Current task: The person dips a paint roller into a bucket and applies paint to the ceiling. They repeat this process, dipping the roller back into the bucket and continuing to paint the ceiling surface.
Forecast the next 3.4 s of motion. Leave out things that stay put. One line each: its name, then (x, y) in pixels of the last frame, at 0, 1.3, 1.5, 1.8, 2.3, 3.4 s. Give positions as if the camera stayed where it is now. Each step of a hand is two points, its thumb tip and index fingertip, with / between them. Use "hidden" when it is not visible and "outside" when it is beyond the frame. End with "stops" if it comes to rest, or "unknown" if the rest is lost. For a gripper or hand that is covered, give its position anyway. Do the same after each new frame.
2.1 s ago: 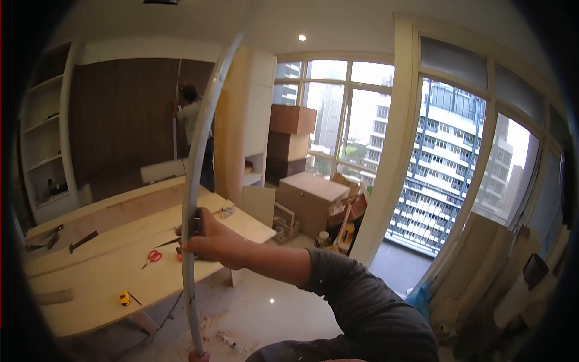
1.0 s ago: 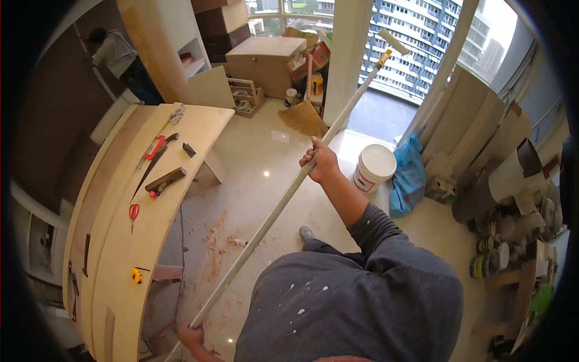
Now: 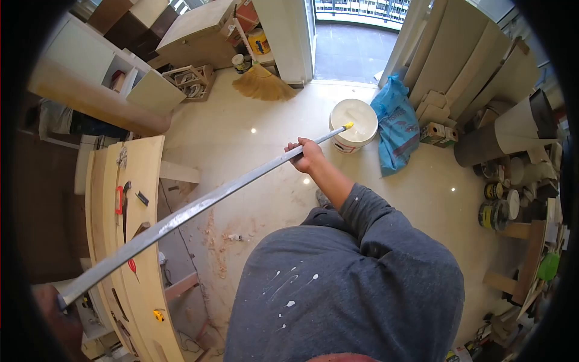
paint roller on long metal pole: (280, 159) (308, 94) (308, 99) (308, 94) (306, 107) (294, 158)
left hand: (62, 303)/(54, 304) (76, 98)/(65, 106) (111, 81)/(102, 87) (96, 69)/(87, 79) (71, 141)/(61, 149) (122, 285)/(116, 292)
right hand: (300, 139)/(297, 143) (315, 113)/(314, 115) (319, 117)/(317, 118) (316, 116)/(314, 118) (314, 121)/(311, 124) (300, 155)/(297, 161)

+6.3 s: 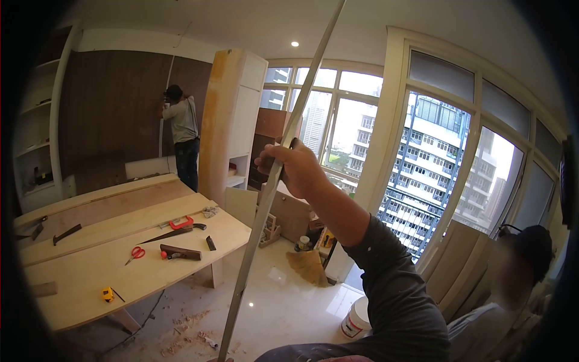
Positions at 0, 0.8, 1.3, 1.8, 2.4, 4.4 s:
paint roller on long metal pole: (282, 149) (293, 158) (310, 160) (337, 155) (328, 159) (223, 215)
left hand: (230, 361)/outside (246, 333)/(238, 342) (272, 297)/(263, 307) (312, 258)/(305, 266) (297, 281)/(289, 289) outside
right hand: (269, 145)/(275, 142) (288, 138)/(287, 141) (308, 138)/(307, 140) (332, 132)/(332, 134) (324, 147)/(327, 144) (191, 307)/(206, 261)

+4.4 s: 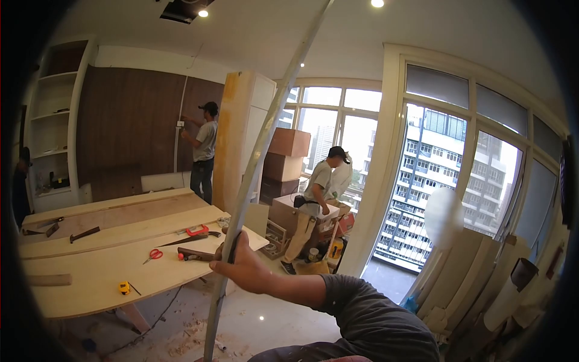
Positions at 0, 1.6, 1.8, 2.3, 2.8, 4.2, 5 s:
paint roller on long metal pole: (240, 208) (223, 221) (228, 212) (264, 186) (292, 170) (332, 165) (310, 181)
left hand: (216, 361)/outside outside outside (232, 348)/(226, 349) (255, 305)/(247, 309) (299, 269)/(292, 273) (264, 325)/(257, 330)
right hand: (213, 264)/(227, 234) (208, 277)/(221, 252) (212, 261)/(225, 238) (250, 205)/(258, 191) (285, 158)/(293, 154) (328, 152)/(331, 151) (303, 187)/(307, 178)

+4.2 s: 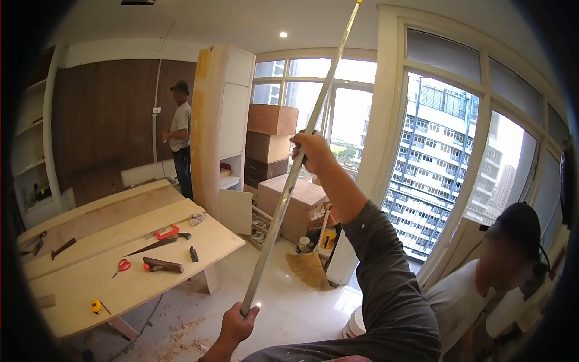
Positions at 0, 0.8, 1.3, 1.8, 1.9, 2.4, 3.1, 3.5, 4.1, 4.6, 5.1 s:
paint roller on long metal pole: (299, 158) (246, 202) (257, 203) (319, 180) (329, 176) (343, 171) (314, 211) (334, 190) (357, 173) (310, 200) (281, 217)
left hand: (257, 310)/(248, 314) outside outside (266, 344)/(256, 348) (278, 333)/(268, 337) (294, 321)/(284, 326) outside (273, 361)/outside (309, 315)/(299, 319) (267, 352)/(258, 357) outside
right hand: (293, 137)/(299, 136) (219, 223)/(234, 200) (226, 228)/(243, 206) (312, 155)/(319, 150) (324, 149)/(329, 145) (337, 149)/(341, 147) (297, 240)/(303, 212) (323, 204)/(327, 190) (352, 161)/(355, 156) (305, 194)/(308, 184) (280, 192)/(278, 198)

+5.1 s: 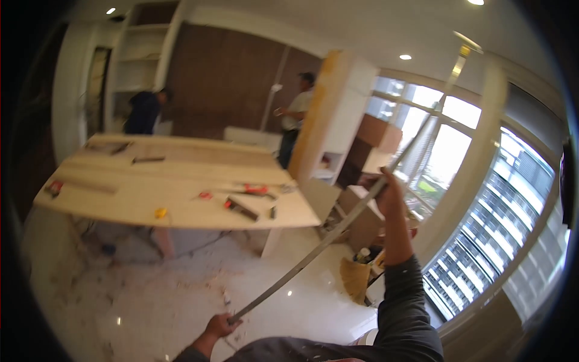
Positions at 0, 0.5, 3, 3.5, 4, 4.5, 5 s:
paint roller on long metal pole: (373, 192) (323, 262) hidden (409, 285) (385, 283) (363, 294) (293, 329)
left hand: (242, 322)/(232, 322) (201, 324)/(194, 322) unknown
right hand: (380, 173)/(376, 177) (381, 215)/(374, 214) unknown

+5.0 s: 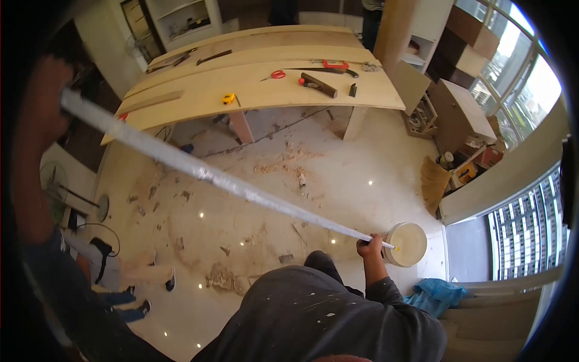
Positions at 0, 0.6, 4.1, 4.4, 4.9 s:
paint roller on long metal pole: (339, 228) (320, 199) (128, 36) (127, 36) (139, 34)
left hand: (64, 87)/(62, 76) (107, 97)/(101, 97) (140, 147)/(139, 151) (132, 133)/(137, 133) (138, 112)/(141, 116)
right hand: (372, 232)/(370, 233) (349, 217)/(348, 219) (96, 63)/(108, 46) (109, 51)/(122, 36) (132, 28)/(143, 21)

